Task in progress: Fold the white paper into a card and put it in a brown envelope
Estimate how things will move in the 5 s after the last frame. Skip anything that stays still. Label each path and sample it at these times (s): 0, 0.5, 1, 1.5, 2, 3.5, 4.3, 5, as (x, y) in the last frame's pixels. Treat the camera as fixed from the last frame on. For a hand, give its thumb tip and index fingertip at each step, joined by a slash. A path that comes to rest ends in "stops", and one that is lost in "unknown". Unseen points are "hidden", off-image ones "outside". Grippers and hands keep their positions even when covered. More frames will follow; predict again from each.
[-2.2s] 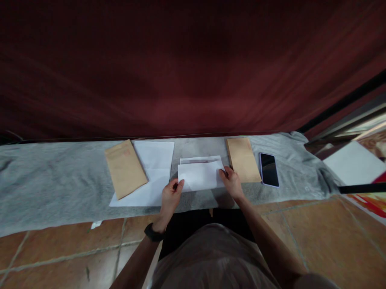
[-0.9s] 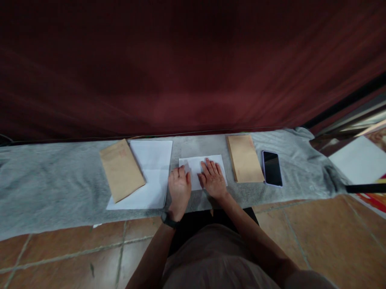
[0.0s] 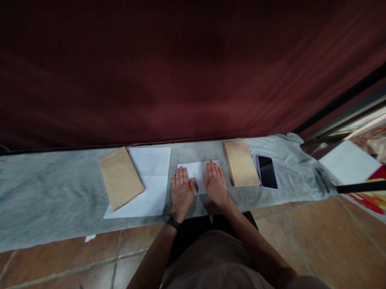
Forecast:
left hand: (191, 181)/(185, 169) (191, 181)/(185, 169) (213, 177)/(208, 166) (189, 179)/(183, 169) (199, 197)/(196, 183) (203, 183)/(202, 169) (186, 178)/(180, 168) (187, 177)/(185, 173)
right hand: (204, 176)/(207, 164) (206, 174)/(208, 162) (212, 175)/(213, 164) (210, 174)/(213, 163) (209, 176)/(211, 164) (201, 182)/(201, 169) (208, 172)/(215, 161) (196, 196)/(196, 175)

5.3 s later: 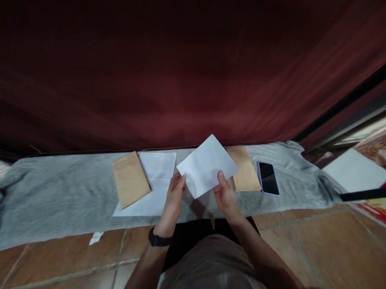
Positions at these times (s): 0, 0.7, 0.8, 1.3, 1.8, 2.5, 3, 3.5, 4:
folded white paper: (206, 166) (202, 181) stops
left hand: (185, 176)/(184, 173) (187, 187)/(181, 173) (186, 186)/(182, 174) (203, 182)/(198, 171) (191, 180)/(185, 170) (196, 197)/(192, 184) (194, 199)/(190, 185) (197, 199)/(192, 185) (214, 211)/(207, 193)

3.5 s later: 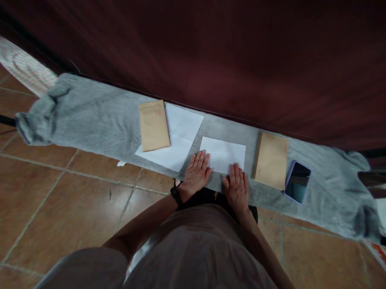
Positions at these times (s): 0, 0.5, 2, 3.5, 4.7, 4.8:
left hand: (210, 169)/(209, 155) (223, 187)/(222, 168) (212, 151)/(212, 139) (209, 175)/(211, 160) (225, 168)/(228, 155) (222, 172)/(225, 158)
right hand: (224, 179)/(231, 166) (225, 180)/(232, 167) (228, 153)/(235, 143) (225, 178)/(231, 165) (224, 183)/(226, 171) (225, 182)/(230, 169)

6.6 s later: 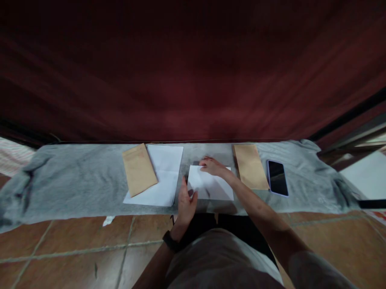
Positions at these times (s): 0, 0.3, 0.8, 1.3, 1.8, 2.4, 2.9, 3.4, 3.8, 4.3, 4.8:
folded white paper: (210, 182) (197, 156) (212, 187) (212, 187) (212, 183) (211, 178) stops
left hand: (194, 191)/(184, 178) (186, 171)/(185, 166) (194, 210)/(203, 207) (225, 194)/(226, 183) (193, 204)/(203, 199) (198, 181)/(198, 184) (198, 175)/(195, 177) (198, 174)/(194, 177) (198, 175)/(194, 176) (223, 188)/(220, 174) (209, 190)/(202, 175)
right hand: (203, 167)/(200, 167) (212, 145)/(209, 147) (231, 206)/(217, 197) (228, 213)/(217, 201) (227, 200)/(223, 195) (224, 181)/(227, 171) (222, 174)/(225, 166) (214, 178)/(214, 167) (210, 184)/(211, 173) (214, 187)/(213, 174) (219, 185)/(221, 173)

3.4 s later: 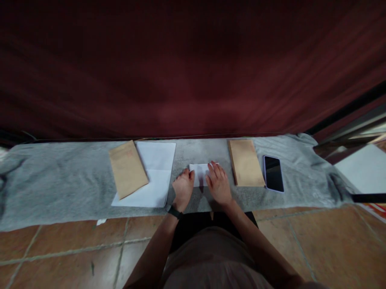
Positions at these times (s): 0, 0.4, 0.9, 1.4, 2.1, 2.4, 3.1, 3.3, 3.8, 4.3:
left hand: (192, 173)/(188, 175) (192, 173)/(188, 175) (218, 187)/(215, 172) (203, 189)/(196, 174) (202, 190)/(193, 176) (201, 189)/(192, 175) (214, 180)/(210, 167) (204, 178)/(200, 166) (197, 181)/(197, 168) (200, 179)/(196, 167)
right hand: (208, 177)/(208, 165) (205, 183)/(205, 171) (209, 186)/(208, 172) (214, 184)/(216, 171) (205, 193)/(206, 180) (212, 193)/(214, 179) (214, 193)/(213, 179) (214, 192)/(214, 179) (201, 180)/(200, 168) (210, 177)/(213, 165)

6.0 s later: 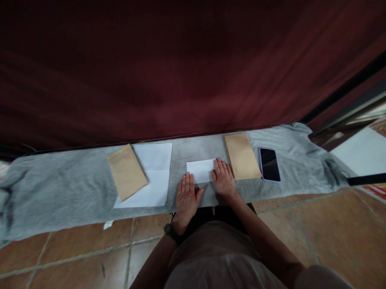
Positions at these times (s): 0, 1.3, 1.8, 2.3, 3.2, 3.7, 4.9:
left hand: (200, 189)/(192, 176) (194, 194)/(191, 180) (202, 178)/(202, 165) (196, 178)/(191, 166) (210, 184)/(203, 168) (208, 181)/(207, 170) (192, 181)/(188, 177)
right hand: (213, 173)/(215, 161) (213, 190)/(215, 176) (205, 176)/(204, 166) (211, 175)/(214, 163) (213, 169)/(214, 159) (215, 165)/(217, 156) (215, 169)/(213, 160)

